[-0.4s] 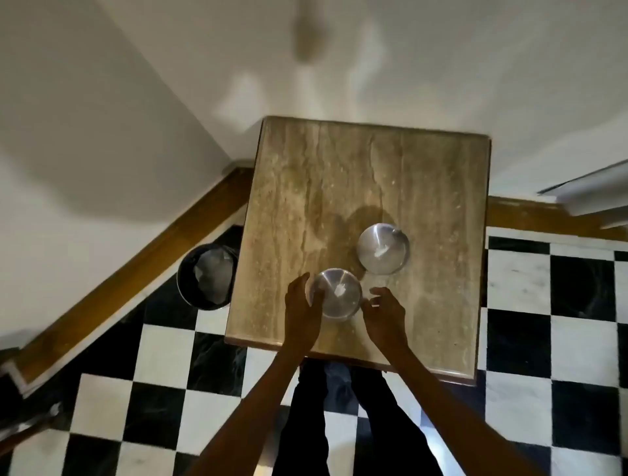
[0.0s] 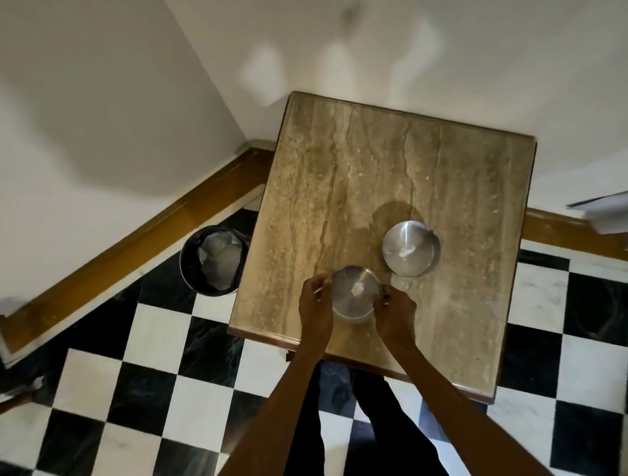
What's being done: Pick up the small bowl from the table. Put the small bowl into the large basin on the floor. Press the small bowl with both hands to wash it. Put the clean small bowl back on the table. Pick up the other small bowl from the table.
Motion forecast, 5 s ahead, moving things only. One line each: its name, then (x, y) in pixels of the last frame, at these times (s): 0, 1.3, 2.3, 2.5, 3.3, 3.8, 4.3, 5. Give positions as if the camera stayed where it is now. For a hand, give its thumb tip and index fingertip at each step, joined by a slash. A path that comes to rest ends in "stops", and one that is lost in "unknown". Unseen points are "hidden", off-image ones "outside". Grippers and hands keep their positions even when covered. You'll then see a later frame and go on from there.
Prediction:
small steel bowl: (354, 292) (201, 257) (191, 258) (195, 260) (199, 256) (211, 262) (310, 239) (365, 155)
left hand: (330, 280)/(331, 280) (211, 251)/(211, 258) (218, 274)/(184, 245) (219, 274)/(189, 245) (218, 274)/(188, 242) (176, 241)/(204, 245) (286, 233)/(289, 221) (342, 161)/(345, 148)
right hand: (379, 301)/(375, 299) (199, 243)/(202, 230) (183, 282)/(185, 244) (188, 287)/(189, 248) (187, 290)/(191, 254) (213, 245)/(214, 231) (322, 246)/(333, 226) (390, 169)/(388, 161)

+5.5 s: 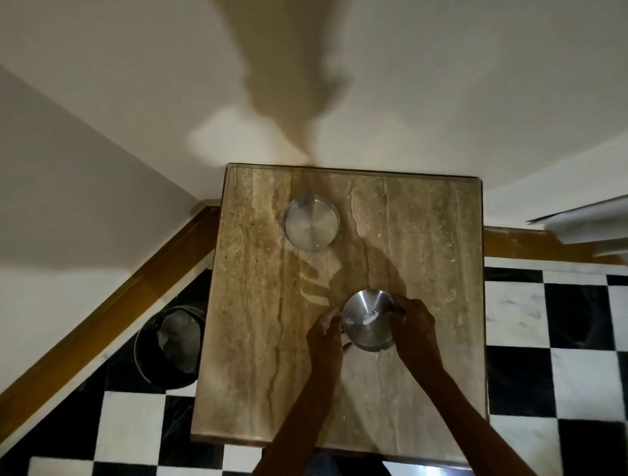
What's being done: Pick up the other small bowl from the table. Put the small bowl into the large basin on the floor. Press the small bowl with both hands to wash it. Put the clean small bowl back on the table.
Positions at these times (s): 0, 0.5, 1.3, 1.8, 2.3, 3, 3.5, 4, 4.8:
small steel bowl: (371, 319) (287, 353) (161, 349) (156, 353) (160, 352) (164, 351) (153, 363) (278, 349) (377, 237)
left hand: (337, 316)/(340, 311) (247, 352)/(283, 357) (150, 342)/(154, 339) (171, 373)/(135, 338) (178, 369)/(141, 337) (180, 368)/(144, 338) (116, 356)/(151, 347) (241, 343)/(249, 338) (357, 247)/(365, 243)
right hand: (394, 310)/(386, 301) (310, 347)/(301, 332) (140, 356)/(149, 331) (127, 399)/(134, 348) (121, 401)/(129, 348) (140, 397)/(145, 347) (134, 367)/(145, 328) (289, 355)/(295, 332) (401, 256)/(403, 246)

